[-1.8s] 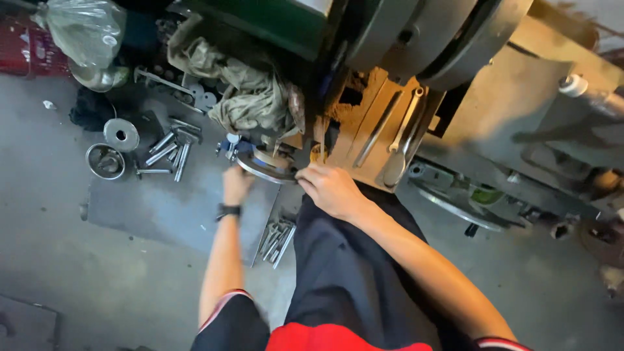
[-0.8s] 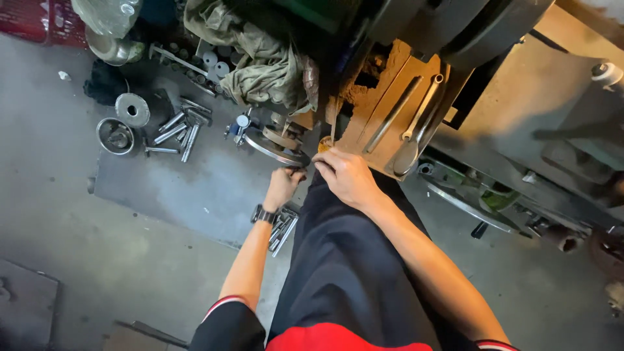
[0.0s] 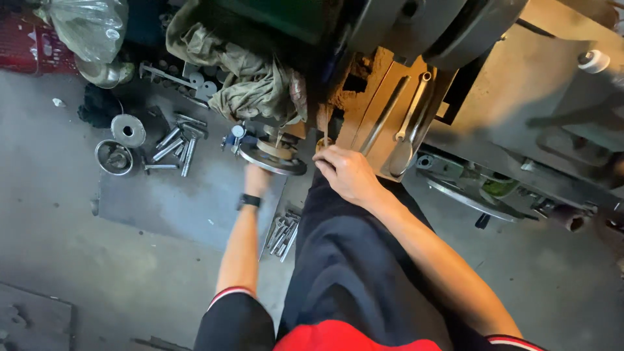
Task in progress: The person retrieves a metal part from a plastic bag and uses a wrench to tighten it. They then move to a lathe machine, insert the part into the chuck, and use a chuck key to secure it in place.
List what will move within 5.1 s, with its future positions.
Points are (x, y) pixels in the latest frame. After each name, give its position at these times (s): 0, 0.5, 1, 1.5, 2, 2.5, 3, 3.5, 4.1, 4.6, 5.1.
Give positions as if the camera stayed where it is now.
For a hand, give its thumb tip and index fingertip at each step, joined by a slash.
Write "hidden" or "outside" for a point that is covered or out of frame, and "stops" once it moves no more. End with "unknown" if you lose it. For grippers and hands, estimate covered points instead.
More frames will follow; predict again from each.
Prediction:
left hand: (270, 168)/(270, 165) (292, 184)/(294, 181) (294, 182)/(292, 180) (262, 163)/(245, 156) (234, 137)/(238, 151) (229, 142)/(232, 150) (248, 164)/(256, 176) (290, 180)/(291, 181) (264, 163)/(264, 159) (293, 185)/(292, 186) (284, 190)/(273, 175)
right hand: (319, 165)/(318, 158) (314, 164)/(313, 157) (318, 166)/(316, 159) (318, 163)/(316, 157) (320, 161)/(318, 155) (318, 160)/(316, 154) (320, 161)/(318, 155) (331, 151)/(329, 145) (322, 158)/(320, 150) (323, 159)/(321, 152) (333, 165)/(332, 160)

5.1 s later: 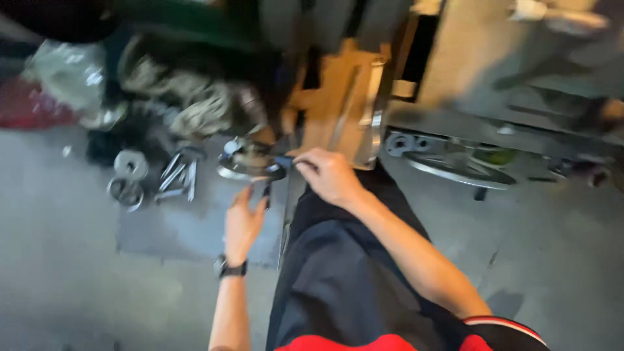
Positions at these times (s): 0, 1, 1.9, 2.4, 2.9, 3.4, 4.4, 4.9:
large spoked handwheel: (460, 170) (450, 174) (456, 182) (477, 170) (474, 168) (464, 167) stops
round metal lathe chuck: (336, 20) (336, 20) (336, 20) (336, 20) (336, 20) (336, 20) outside outside
straight metal rod: (345, 105) (345, 105) (345, 105) (345, 105) (345, 105) (345, 105) (338, 126) (376, 124)
left hand: (264, 198)/(252, 185) (439, 177)/(437, 163) (460, 175)/(453, 159) (456, 175)/(448, 163) (461, 179)/(455, 166) (463, 180)/(463, 168) outside (302, 30)/outside
right hand: (299, 166)/(298, 161) (462, 205)/(448, 212) (389, 203)/(385, 203) unknown

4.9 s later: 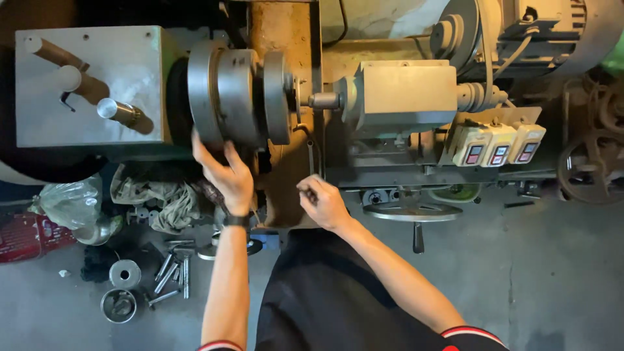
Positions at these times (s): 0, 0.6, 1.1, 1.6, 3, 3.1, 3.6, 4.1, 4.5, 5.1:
small metal handwheel with black handle: (229, 249) (229, 249) (229, 249) (229, 249) (229, 249) (229, 249) (229, 249) (232, 250) (232, 252) (238, 257)
round metal lathe chuck: (239, 98) (237, 103) (237, 103) (237, 103) (245, 99) (246, 98) (231, 126) (231, 126) (231, 126) (239, 107)
straight metal rod: (310, 193) (407, 214) (447, 216) (466, 209) (353, 199) (332, 185) (302, 196) (266, 229) (275, 223) (331, 182)
left hand: (228, 142)/(196, 130) (360, 187)/(366, 176) (397, 228)/(401, 208) (387, 221)/(385, 205) unknown
right hand: (301, 195)/(300, 189) (397, 205)/(397, 199) (456, 201)/(462, 197) (461, 212)/(466, 200) (353, 199)/(350, 204) (328, 193)/(327, 196) (289, 204)/(295, 212) (255, 244)/(263, 240) (262, 237)/(269, 233) (317, 192)/(317, 205)

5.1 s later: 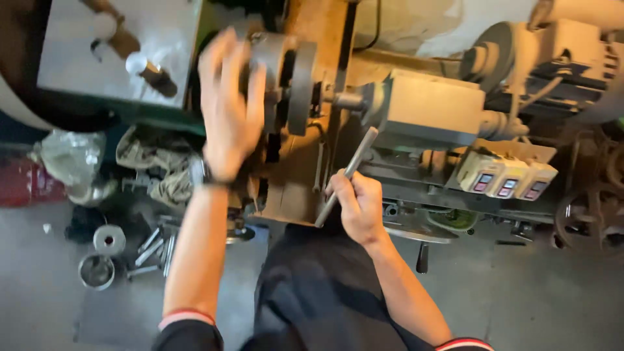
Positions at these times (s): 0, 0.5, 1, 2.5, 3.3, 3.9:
round metal lathe chuck: (273, 84) (270, 81) (267, 84) hidden (273, 78) (285, 96)
straight metal rod: (347, 176) (341, 189) (291, 208) (309, 217) (302, 208) (277, 211)
left hand: (254, 76)/(241, 57) (245, 75)/(223, 54) (212, 222)/(191, 224) unknown
right hand: (333, 182)/(329, 196) (333, 185)/(330, 198) (281, 213)/(287, 218) (300, 222)/(303, 224) (291, 216)/(300, 220) (268, 219)/(273, 218)

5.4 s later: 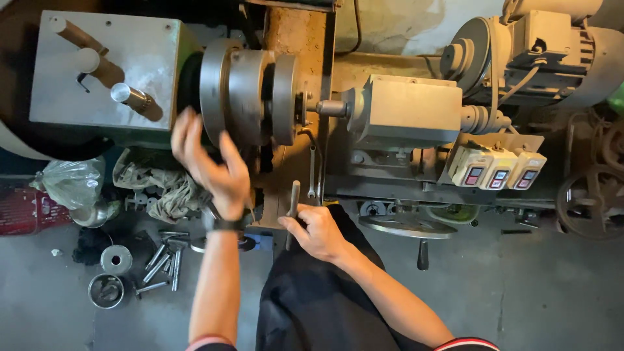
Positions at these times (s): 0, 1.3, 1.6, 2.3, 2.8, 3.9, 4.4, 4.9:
round metal lathe chuck: (251, 96) (254, 107) (254, 107) (249, 98) (251, 94) (251, 113) (254, 97) (253, 98)
straight metal rod: (293, 214) (277, 224) (286, 220) (292, 217) (297, 220) (291, 216) (311, 218) (299, 220)
left hand: (228, 131)/(204, 116) (163, 234)/(166, 234) (199, 142)/(190, 124) (238, 164)/(220, 148) (227, 83)/(207, 63) (190, 184)/(186, 171) (232, 51)/(207, 47) (231, 100)/(209, 79)
right hand: (283, 221)/(291, 224) (268, 233)/(272, 233) (278, 225)/(283, 226) (282, 223)/(290, 225) (286, 228)/(294, 229) (282, 224)/(289, 224) (303, 222)/(306, 225) (290, 224)/(297, 226)

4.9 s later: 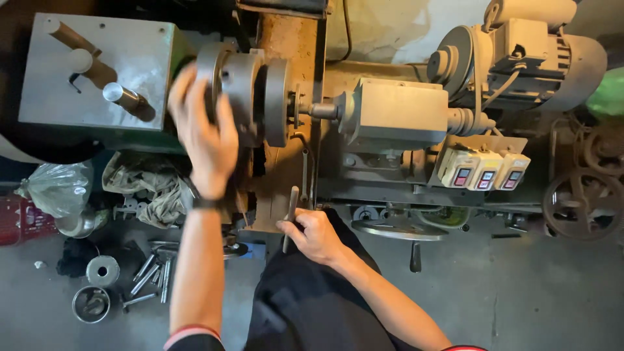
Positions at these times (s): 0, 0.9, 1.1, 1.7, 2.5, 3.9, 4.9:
small metal handwheel with black handle: (230, 250) (230, 250) (230, 250) (230, 250) (230, 250) (230, 250) (214, 251)
straight metal rod: (290, 219) (358, 38) (321, 32) (300, 38) (372, 46) (378, 44) (293, 223)
left hand: (222, 99)/(200, 78) (228, 70)/(204, 48) (229, 45)/(212, 51) (231, 45)/(203, 53) (232, 109)/(194, 83) (231, 178)/(214, 166) (199, 245)/(191, 256)
right hand: (281, 223)/(288, 225) (350, 31)/(348, 41) (315, 14)/(321, 31) (293, 25)/(309, 46) (361, 42)/(362, 48) (368, 45)/(373, 53) (275, 223)/(276, 220)

